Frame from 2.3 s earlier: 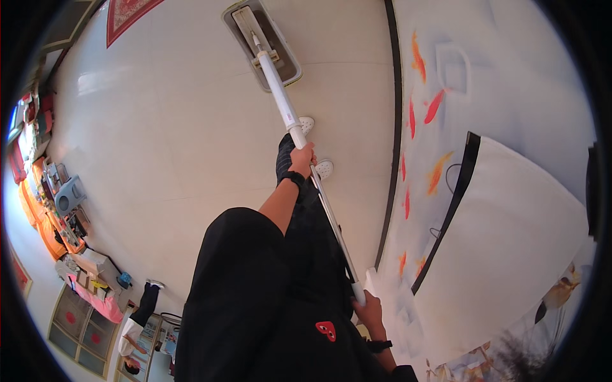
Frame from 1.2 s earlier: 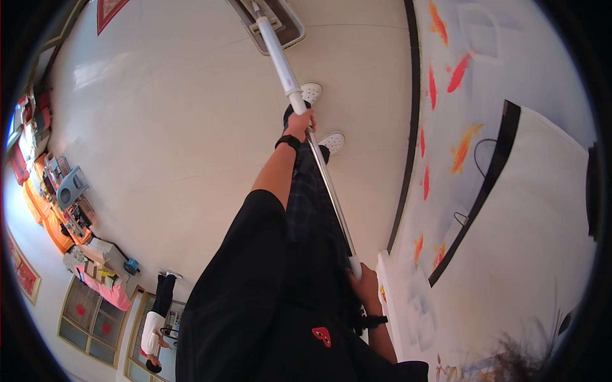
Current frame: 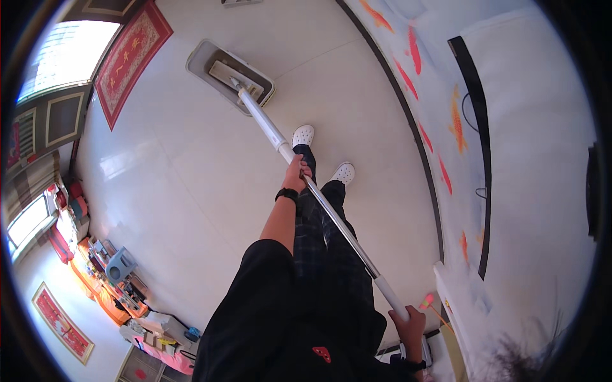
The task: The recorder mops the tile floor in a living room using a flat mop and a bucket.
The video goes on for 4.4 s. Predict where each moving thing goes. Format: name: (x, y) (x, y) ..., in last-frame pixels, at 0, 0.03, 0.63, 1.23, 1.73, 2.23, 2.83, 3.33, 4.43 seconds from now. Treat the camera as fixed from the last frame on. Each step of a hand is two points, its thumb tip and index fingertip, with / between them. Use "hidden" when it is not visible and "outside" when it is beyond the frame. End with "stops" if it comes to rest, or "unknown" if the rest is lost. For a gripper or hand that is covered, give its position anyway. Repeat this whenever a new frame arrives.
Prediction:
white flat mop with metal handle: (286, 152) (285, 152) (279, 149) (279, 150) (280, 167) (277, 179) (294, 171) (294, 178) (306, 164)
left hand: (304, 156)/(302, 162) (303, 156)/(301, 162) (291, 153)/(289, 160) (295, 152)/(293, 159) (296, 171)/(294, 178) (294, 180)/(291, 188) (306, 173)/(307, 179) (288, 172)/(304, 182) (312, 162)/(324, 170)
right hand: (391, 313)/(402, 316) (390, 313)/(402, 316) (386, 329)/(398, 330) (391, 329)/(405, 331) (388, 329)/(395, 331) (385, 326)/(395, 323) (406, 316)/(409, 310) (406, 317)/(412, 315) (414, 310)/(423, 314)

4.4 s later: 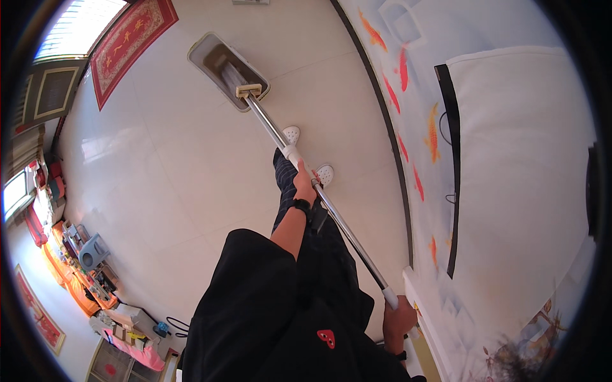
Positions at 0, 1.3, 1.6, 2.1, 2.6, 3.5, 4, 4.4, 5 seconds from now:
white flat mop with metal handle: (295, 159) (261, 132) (263, 133) (264, 136) (259, 135) (260, 134) (281, 161) stops
left hand: (299, 159)/(310, 167) (275, 135)/(293, 143) (273, 135)/(292, 143) (276, 138)/(294, 147) (266, 134)/(284, 142) (253, 114)/(266, 122) (262, 132)/(273, 144) (265, 132)/(266, 142) (268, 131)/(270, 142)
right hand: (388, 299)/(398, 303) (363, 296)/(368, 291) (364, 297)/(367, 288) (363, 298)/(366, 290) (358, 307)/(361, 295) (355, 330)/(369, 324) (384, 313)/(394, 312) (372, 318)/(382, 319) (370, 324)/(381, 325)

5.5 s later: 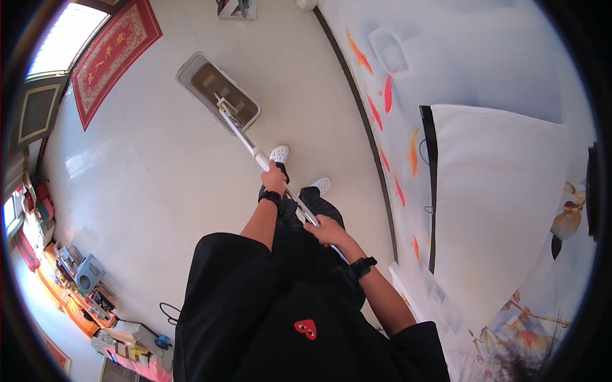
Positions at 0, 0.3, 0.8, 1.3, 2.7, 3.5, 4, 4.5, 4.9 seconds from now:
white flat mop with metal handle: (266, 165) (263, 159) (256, 160) (262, 172) (275, 173) (269, 174) (259, 176) (275, 184) (272, 175)
left hand: (271, 159)/(276, 168) (273, 153)/(278, 164) (247, 127)/(249, 136) (252, 141)/(255, 150) (294, 179)/(297, 186) (262, 146)/(268, 159) (250, 143)/(255, 152) (266, 156)/(272, 168) (287, 174)/(290, 183)
right hand: (305, 225)/(313, 230) (316, 233)/(324, 230) (340, 277)/(346, 273) (334, 274)/(342, 271) (305, 217)/(314, 215) (318, 251)/(329, 251) (341, 288)/(351, 287) (334, 262)/(341, 264) (309, 223)/(317, 230)

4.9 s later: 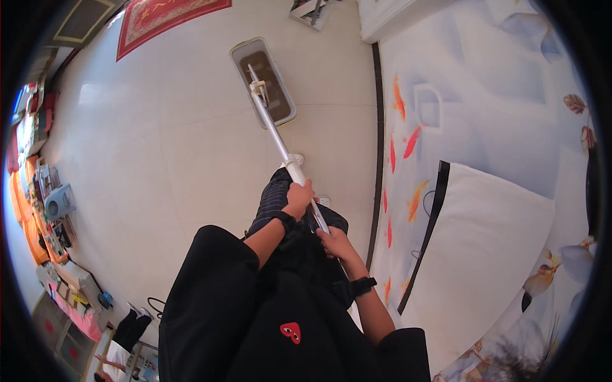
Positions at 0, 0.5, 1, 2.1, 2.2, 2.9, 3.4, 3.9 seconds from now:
white flat mop with metal handle: (296, 175) (304, 183) (293, 162) (309, 184) (306, 184) (273, 204) (254, 222) (247, 229)
left hand: (309, 180)/(307, 189) (302, 152)/(303, 166) (292, 132)/(292, 143) (329, 203)/(317, 205) (325, 204)/(312, 205) (289, 225)/(275, 220) (264, 235)/(260, 236) (261, 233)/(261, 239)
right hand: (318, 230)/(322, 238) (333, 257)/(339, 260) (338, 293)/(343, 297) (313, 219)/(324, 220) (308, 220)/(318, 220) (279, 245)/(285, 239) (257, 255)/(258, 250) (254, 298)/(256, 287)

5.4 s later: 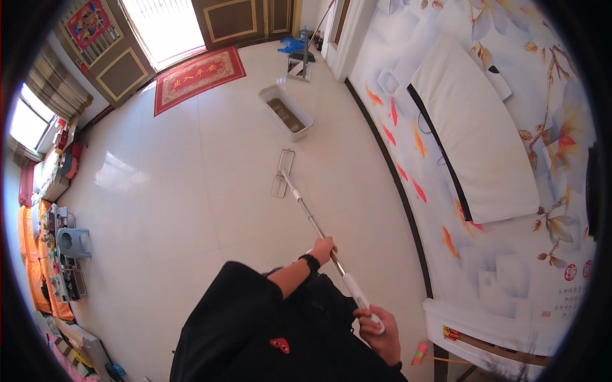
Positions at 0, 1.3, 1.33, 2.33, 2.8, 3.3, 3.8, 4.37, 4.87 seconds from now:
white flat mop with metal handle: (313, 222) (304, 198) (302, 192) (271, 118) (243, 98) (230, 129) (231, 175) (220, 162) (231, 157)
left hand: (330, 239)/(333, 245) (331, 234)/(329, 240) (329, 230)/(328, 236) (289, 150)/(290, 156) (254, 123)/(255, 130) (224, 185)/(220, 192) (267, 223)/(265, 234) (271, 196)/(269, 197) (281, 200)/(282, 208)
right hand: (373, 309)/(365, 308) (350, 299)/(355, 291) (349, 290)/(354, 283) (296, 165)/(302, 167) (244, 128)/(256, 134) (302, 137)/(304, 145) (316, 147)/(318, 152) (309, 145)/(311, 149) (318, 147)/(319, 152)

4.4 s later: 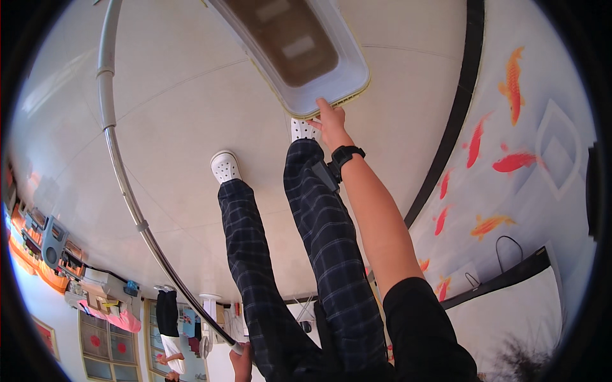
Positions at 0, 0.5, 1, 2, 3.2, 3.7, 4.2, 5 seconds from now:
white flat mop with metal handle: (122, 177) (135, 161) (139, 177) (169, 224) (235, 319) outside outside hidden
grey rectangular mop bucket: (292, 38) (285, 43) (295, 70) (348, 168) (360, 198) (360, 198) (360, 198) hidden
left hand: (248, 343)/(247, 348) (258, 331)/(260, 331) (235, 318)/(237, 322) (230, 322)/(231, 323) (282, 343)/(283, 345) (359, 373)/(355, 363) outside/(324, 373) (132, 348)/(132, 333)
right hand: (316, 100)/(319, 104) (336, 121)/(337, 126) (334, 148)/(333, 149) (358, 207)/(356, 207) (334, 279)/(330, 276) outside outside outside

